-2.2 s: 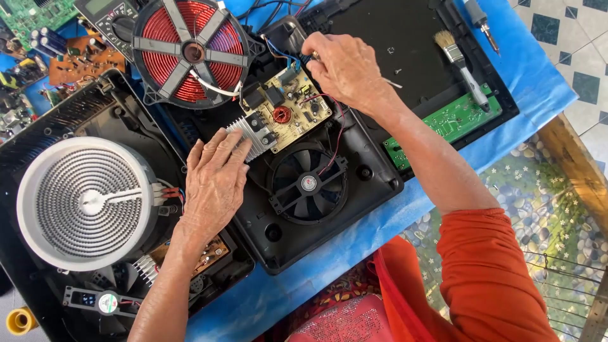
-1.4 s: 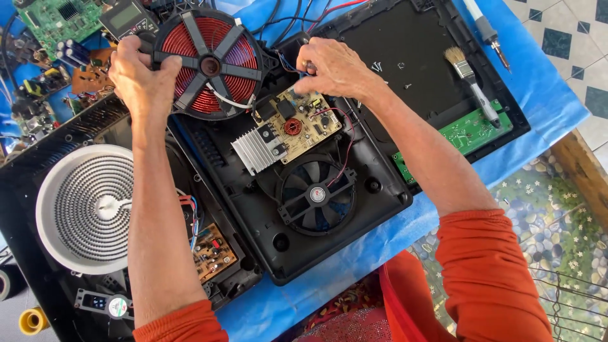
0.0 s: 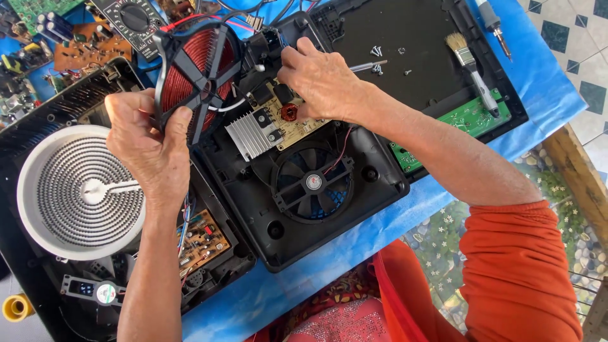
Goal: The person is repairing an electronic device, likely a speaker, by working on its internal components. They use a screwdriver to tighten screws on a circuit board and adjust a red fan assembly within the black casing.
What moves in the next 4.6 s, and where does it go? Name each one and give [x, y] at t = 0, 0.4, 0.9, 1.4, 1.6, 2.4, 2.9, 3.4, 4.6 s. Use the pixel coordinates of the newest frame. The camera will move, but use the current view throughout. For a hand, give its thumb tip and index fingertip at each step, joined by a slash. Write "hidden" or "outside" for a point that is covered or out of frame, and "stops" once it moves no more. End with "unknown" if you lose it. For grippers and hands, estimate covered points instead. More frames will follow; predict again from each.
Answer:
red copper coil in round black frame: [199, 82] [201, 94] [212, 83] [214, 84] [215, 84] [218, 85] [213, 88] [217, 98] [218, 90]
slim screwdriver with brass cap: [353, 68] [354, 74] [369, 70] [355, 78] hidden hidden hidden hidden [294, 68]
left hand: [192, 103]/[154, 115] [184, 111]/[156, 116] [202, 125]/[181, 106] [205, 126]/[184, 105] [205, 126]/[188, 105] [207, 128]/[188, 108] [204, 128]/[193, 112] [214, 138]/[197, 115] [209, 131]/[193, 110]
right hand: [303, 117]/[292, 81] [309, 121]/[302, 95] [301, 118]/[286, 73] [313, 132]/[288, 89] [321, 70]/[288, 46] [339, 78]/[337, 73] [326, 76]/[326, 79] [324, 88]/[331, 97] [299, 75]/[305, 68]

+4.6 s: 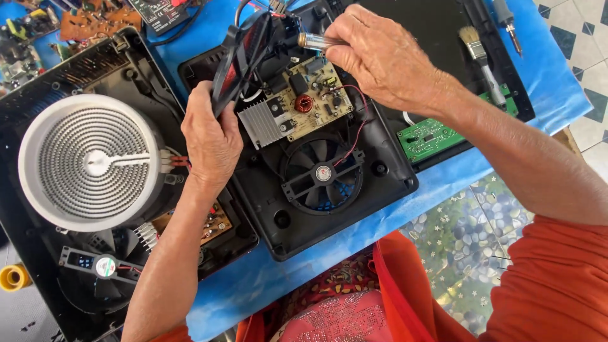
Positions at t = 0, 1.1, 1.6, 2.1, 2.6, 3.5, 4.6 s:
slim screwdriver with brass cap: [325, 43] [357, 61] [351, 63] [370, 69] [348, 73] [328, 82] [330, 96]
right hand: [330, 51]/[336, 44] [335, 69]/[342, 63] [329, 65]/[341, 69] [347, 76]/[359, 70] [348, 81]/[341, 65] [328, 90]/[327, 94] [331, 98]/[334, 105]

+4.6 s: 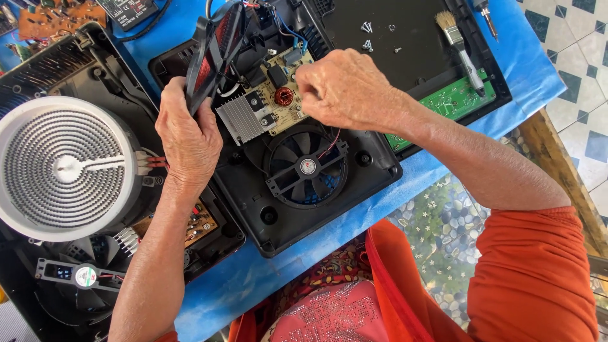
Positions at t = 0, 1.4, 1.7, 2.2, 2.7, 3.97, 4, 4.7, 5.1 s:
slim screwdriver with brass cap: [312, 91] [353, 87] [347, 100] [340, 102] [340, 103] [295, 124] [296, 123] outside [343, 1]
left hand: [202, 100]/[190, 79] [204, 102]/[193, 81] [204, 104]/[191, 82] [203, 105]/[193, 80] [205, 105]/[196, 81] [203, 106]/[197, 82] [203, 106]/[198, 82] [202, 104]/[197, 93] [202, 106]/[197, 95]
right hand: [313, 93]/[316, 101] [349, 86]/[344, 92] [345, 103]/[345, 105] [338, 106]/[339, 110] [336, 109]/[336, 110] [292, 127]/[294, 130] [293, 126]/[296, 131] [306, 23]/[317, 16] [288, 57]/[299, 52]

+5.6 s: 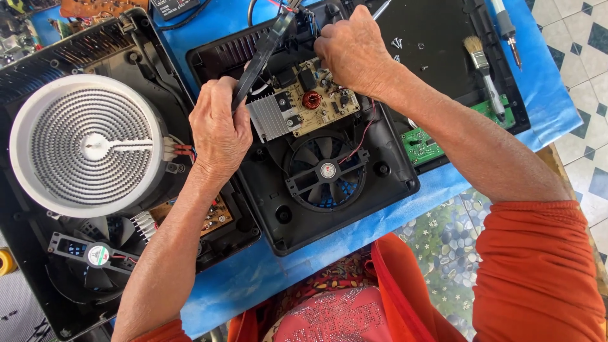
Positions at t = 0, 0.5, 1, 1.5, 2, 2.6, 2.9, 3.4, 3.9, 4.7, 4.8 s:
red copper coil in round black frame: [261, 57] [273, 63] [280, 65] [280, 70] [280, 78] [283, 79] [284, 80] [283, 78] [283, 85] stops
slim screwdriver with brass cap: [376, 15] [349, 29] [388, 69] [389, 83] [389, 98] [386, 91] [381, 92] [406, 99] [360, 108] [358, 120] [361, 119]
left hand: [238, 95]/[237, 83] [237, 101]/[241, 79] [244, 104]/[255, 84] [254, 101]/[263, 90] [270, 101]/[275, 101] [274, 104]/[278, 102] [276, 104]/[279, 104] [266, 106]/[273, 102] [279, 111]/[280, 114] [242, 94]/[241, 77] [242, 94]/[239, 79]
right hand: [322, 54]/[326, 54] [329, 24]/[334, 34] [320, 82]/[311, 74] [317, 103]/[322, 105] [319, 119]/[335, 110] [323, 104]/[338, 109] [320, 108]/[335, 114] [340, 111]/[346, 103] [324, 85]/[329, 84] [329, 92]/[325, 82] [330, 92]/[326, 80]

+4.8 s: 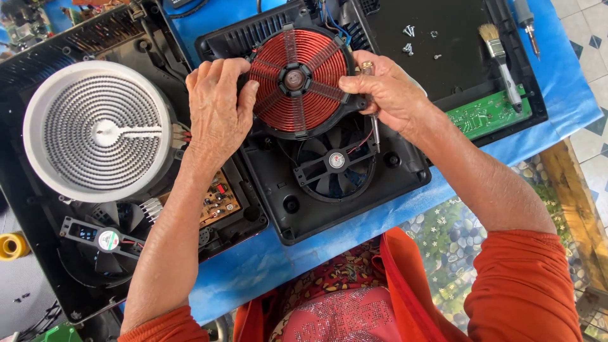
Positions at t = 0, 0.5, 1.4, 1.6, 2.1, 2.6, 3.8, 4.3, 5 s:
slim screwdriver with brass cap: [372, 110] [386, 98] [356, 62] [355, 65] [365, 78] [432, 89] [427, 93] stops
left hand: [252, 84]/[248, 69] [260, 102]/[256, 71] [283, 108]/[262, 85] [282, 115]/[262, 84] [281, 116]/[264, 83] [283, 119]/[264, 84] [265, 44]/[270, 39] [256, 46]/[261, 42] [251, 33]/[256, 33]
right hand: [342, 82]/[337, 70] [350, 73]/[347, 64] [356, 103]/[358, 66] [356, 104]/[358, 66] [368, 100]/[357, 59] [367, 105]/[358, 85] [368, 111]/[354, 90] stops

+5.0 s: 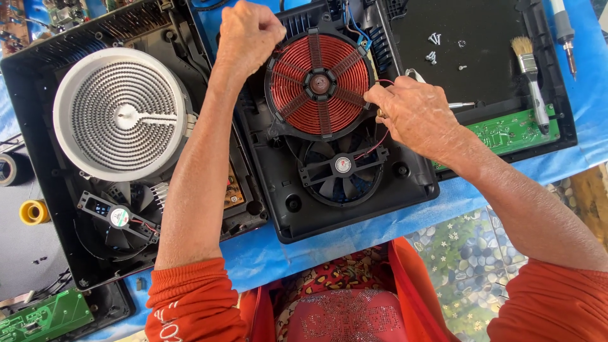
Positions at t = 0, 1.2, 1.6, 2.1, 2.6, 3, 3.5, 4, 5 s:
red copper coil in round black frame: [320, 85] [327, 93] stops
slim screwdriver with brass cap: [450, 105] [452, 112] [455, 113] [456, 115] [459, 116] [465, 117] [462, 119] [461, 119] [395, 104]
left hand: [277, 29]/[282, 29] [330, 23]/[315, 35] [321, 29]/[321, 38] [325, 23]/[324, 25] [330, 25]/[326, 33] [327, 24]/[324, 35] [327, 24]/[326, 22] [329, 23]/[322, 24] [325, 20]/[326, 32]

